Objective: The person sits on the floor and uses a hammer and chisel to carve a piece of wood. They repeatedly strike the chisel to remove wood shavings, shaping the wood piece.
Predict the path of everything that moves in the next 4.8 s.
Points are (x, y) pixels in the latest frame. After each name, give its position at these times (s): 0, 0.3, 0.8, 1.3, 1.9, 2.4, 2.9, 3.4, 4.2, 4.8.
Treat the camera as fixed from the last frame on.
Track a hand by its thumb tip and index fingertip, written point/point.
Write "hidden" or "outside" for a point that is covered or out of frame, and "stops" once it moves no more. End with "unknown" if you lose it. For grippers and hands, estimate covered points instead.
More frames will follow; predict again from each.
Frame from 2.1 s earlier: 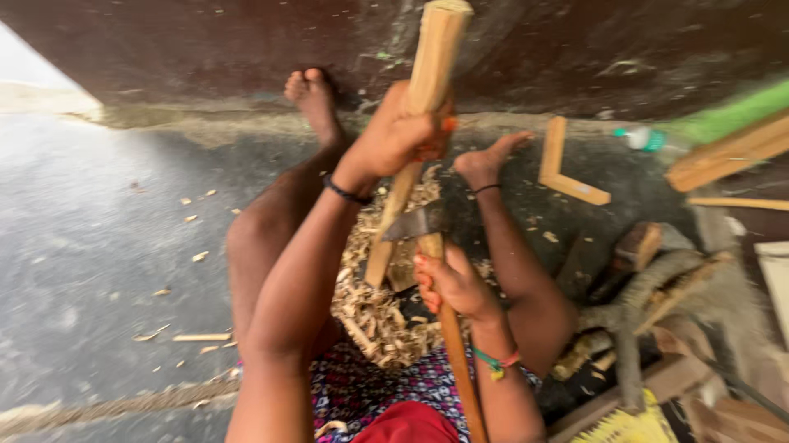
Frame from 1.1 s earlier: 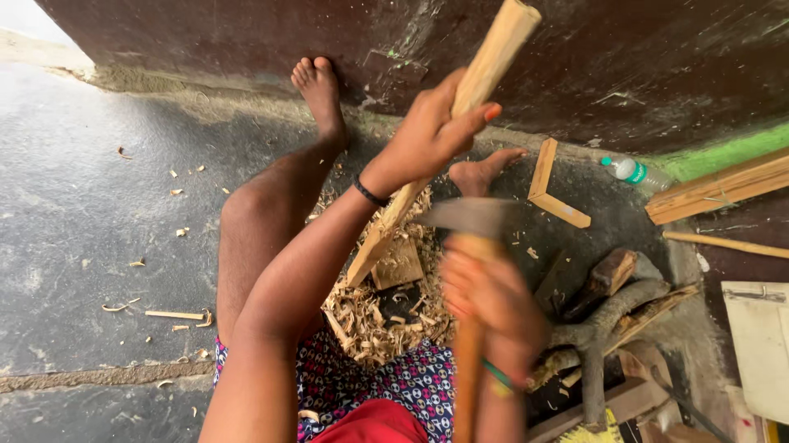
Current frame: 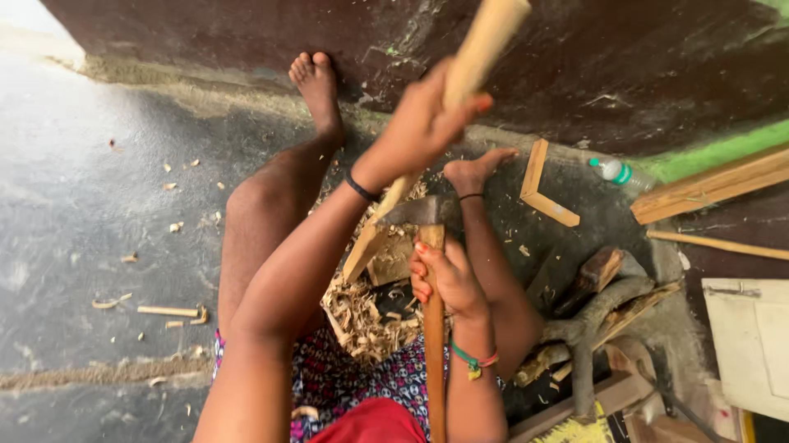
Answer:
long pale wooden stick: (425, 145) (433, 142) (437, 153) (432, 147) (432, 132) (420, 140) (426, 141) (424, 133) (413, 135) (416, 134)
wooden-handled adze hammer: (433, 295) (468, 286) (437, 307) (496, 303) (443, 293) (624, 318) (437, 299) (503, 300) (522, 306) (455, 292)
left hand: (481, 103)/(477, 75) (493, 115)/(483, 83) (506, 131)/(482, 78) (487, 116)/(475, 87) (486, 97)/(466, 74) (484, 86)/(472, 62) (478, 100)/(464, 84) (481, 92)/(470, 64) (472, 81)/(459, 55) (459, 109)/(462, 72)
right hand: (421, 241)/(418, 247) (456, 247)/(449, 234) (414, 256)/(419, 267) (499, 262)/(481, 251) (427, 239)/(423, 243) (671, 340)/(648, 293) (412, 253)/(416, 265) (491, 265)/(476, 258) (514, 268)/(498, 258) (457, 239)/(439, 237)

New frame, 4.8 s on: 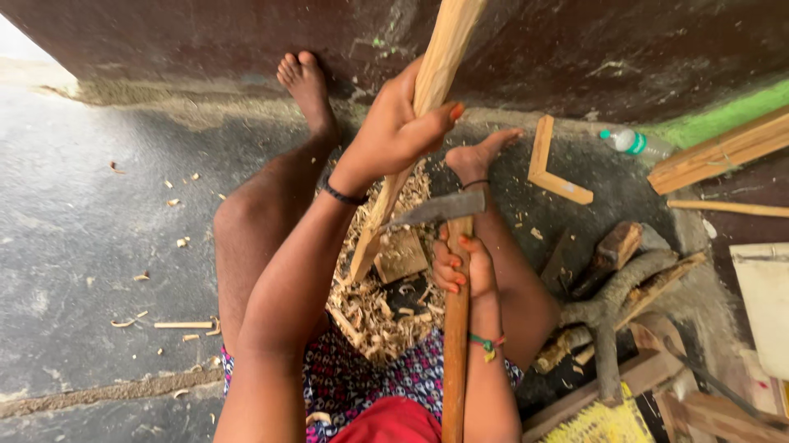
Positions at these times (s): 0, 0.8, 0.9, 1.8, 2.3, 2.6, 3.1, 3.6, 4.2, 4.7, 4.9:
long pale wooden stick: (411, 138) (378, 146) (390, 147) (414, 98) (421, 86) (426, 95) (417, 124) (418, 125) (422, 137) (426, 128) (427, 126)
wooden-handled adze hammer: (457, 295) (424, 305) (423, 313) (411, 300) (414, 300) (416, 294) (440, 321) (445, 317) (445, 314) (437, 311) (432, 308)
left hand: (454, 111)/(457, 73) (410, 90)/(406, 66) (432, 77)/(425, 64) outside outside (469, 23)/(460, 16) (473, 34)/(455, 36) (450, 25)/(440, 51) (461, 45)/(447, 50) (470, 41)/(460, 44) (471, 34)/(457, 37)
right hand: (459, 241)/(442, 239) (407, 254)/(408, 265) (406, 254)/(407, 264) (400, 294)/(401, 296) (406, 298)/(404, 293) (407, 290)/(408, 288) (428, 294)/(429, 299) (436, 291)/(436, 290) (434, 296)/(434, 295) (426, 294)/(428, 296) (417, 290)/(422, 290)

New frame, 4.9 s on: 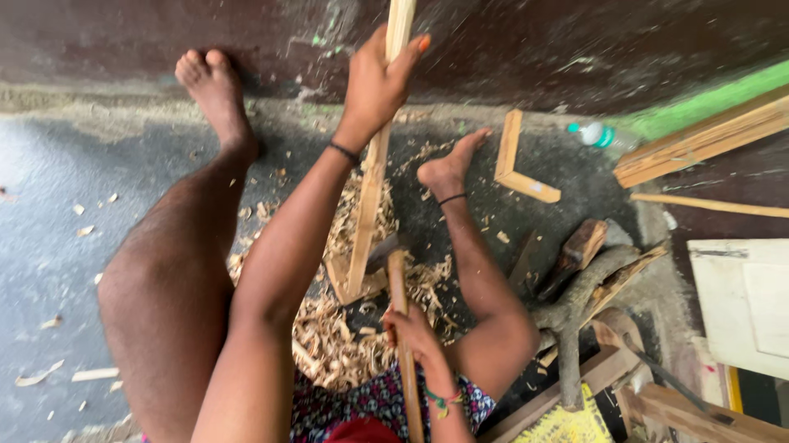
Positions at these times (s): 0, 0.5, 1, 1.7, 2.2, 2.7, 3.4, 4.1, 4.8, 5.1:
long pale wooden stick: (378, 148) (381, 138) (397, 136) (407, 111) (402, 121) (396, 125) (386, 126) (391, 125) (390, 133) (391, 124)
wooden-handled adze hammer: (401, 330) (405, 326) (521, 301) (427, 290) (470, 275) (516, 262) (467, 265) (449, 273) (433, 280) (541, 258)
left hand: (424, 38)/(407, 38) (426, 40)/(414, 44) (457, 32)/(448, 17) (447, 45)/(443, 43) (443, 43)/(437, 41) (436, 43)/(434, 41) (432, 38)/(433, 34) (435, 39)/(436, 28) (439, 35)/(433, 34) (441, 34)/(438, 22)
right hand: (384, 311)/(389, 310) (393, 312)/(395, 310) (505, 305)/(500, 284) (419, 284)/(412, 285) (459, 277)/(444, 269) (509, 271)/(491, 254) (462, 274)/(449, 262) (449, 266)/(437, 261) (425, 266)/(417, 270) (537, 285)/(516, 261)

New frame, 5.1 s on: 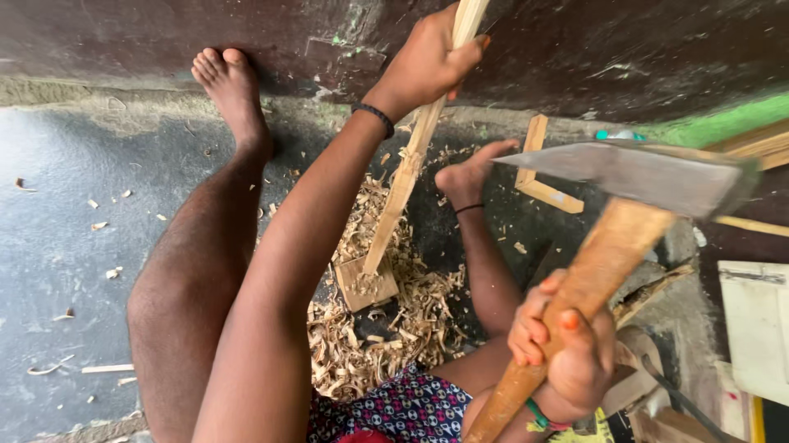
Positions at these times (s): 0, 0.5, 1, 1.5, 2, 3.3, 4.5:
wooden-handled adze hammer: (579, 289) (412, 327) (529, 282) (525, 290) (428, 309) (583, 281) (437, 310)
left hand: (481, 45)/(477, 32) (470, 43)/(464, 54) (476, 61)/(472, 56) (477, 55)/(478, 46) (473, 57)/(473, 50) (475, 52)/(470, 45) (486, 56)/(484, 56)
right hand: (574, 318)/(550, 289) (400, 314)/(399, 323) (538, 302)/(516, 286) (510, 300)/(495, 291) (418, 302)/(415, 301) (581, 309)/(551, 283) (427, 301)/(426, 323)

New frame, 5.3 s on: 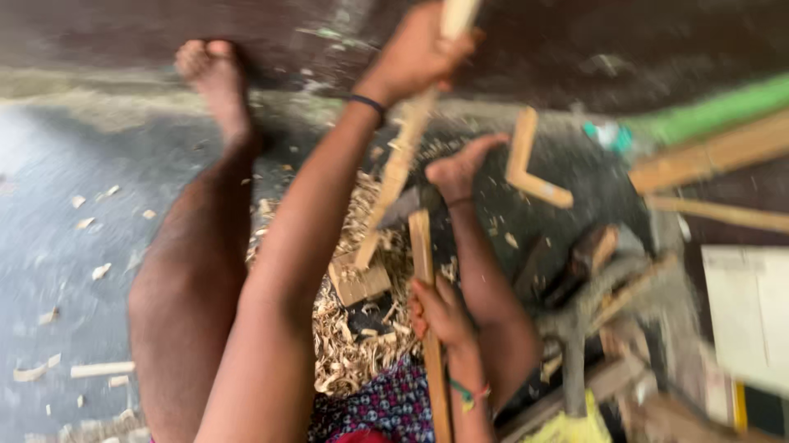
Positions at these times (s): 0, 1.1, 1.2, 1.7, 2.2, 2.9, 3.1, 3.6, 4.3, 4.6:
long pale wooden stick: (411, 129) (406, 115) (407, 119) (406, 112) (424, 110) (428, 93) (420, 117) (400, 140) (403, 138) (408, 146)
wooden-handled adze hammer: (427, 302) (554, 267) (575, 273) (418, 306) (440, 296) (406, 304) (405, 317) (395, 324) (388, 324) (394, 327)
left hand: (476, 36)/(464, 37) (463, 19)/(458, 11) (464, 21)/(461, 13) outside/(466, 1) (487, 23)/(478, 16) (484, 14)/(475, 9) (483, 9)/(474, 4) (462, 25)/(449, 16) (463, 53)/(465, 56) (472, 62)/(459, 70)
right hand: (414, 279)/(416, 297) (547, 284)/(526, 268) (535, 290)/(516, 277) (409, 285)/(406, 285) (412, 281)/(411, 283) (395, 299)/(399, 300) (389, 299)/(394, 305) (376, 307)/(382, 309) (368, 309)/(372, 291) (376, 293)/(377, 278)

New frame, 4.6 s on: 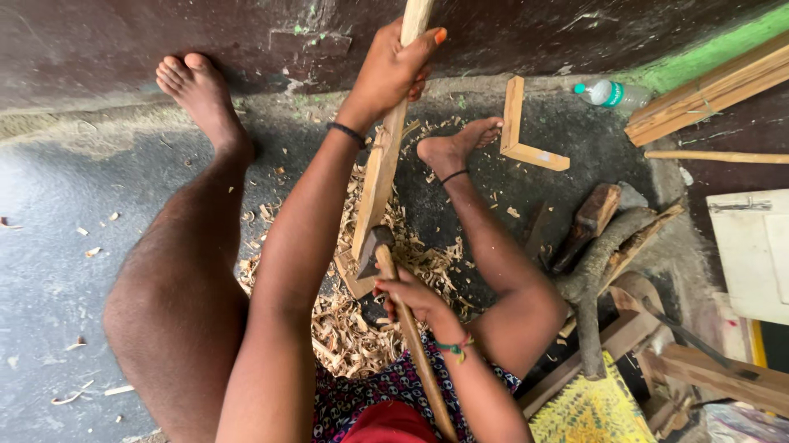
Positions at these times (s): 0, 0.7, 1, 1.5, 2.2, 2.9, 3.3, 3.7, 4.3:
long pale wooden stick: (388, 133) (384, 153) (385, 148) (391, 146) (387, 144) (383, 147) (379, 142) (380, 147) (379, 151)
wooden-handled adze hammer: (402, 314) (471, 303) (483, 311) (450, 298) (529, 288) (511, 270) (428, 294) (507, 283) (526, 272)
left hand: (441, 36)/(430, 47) (425, 34)/(410, 28) (424, 30)/(408, 24) (435, 44)/(417, 28) (431, 43)/(412, 23) (421, 37)/(405, 27) (415, 38)/(395, 14) (414, 36)/(408, 40) (416, 37)/(405, 37)
right hand: (379, 283)/(379, 267) (460, 252)/(449, 243) (481, 264)/(463, 246) (438, 248)/(421, 238) (552, 264)/(506, 235) (536, 241)/(501, 217) (411, 249)/(399, 246) (494, 246)/(464, 236) (548, 244)/(514, 218)

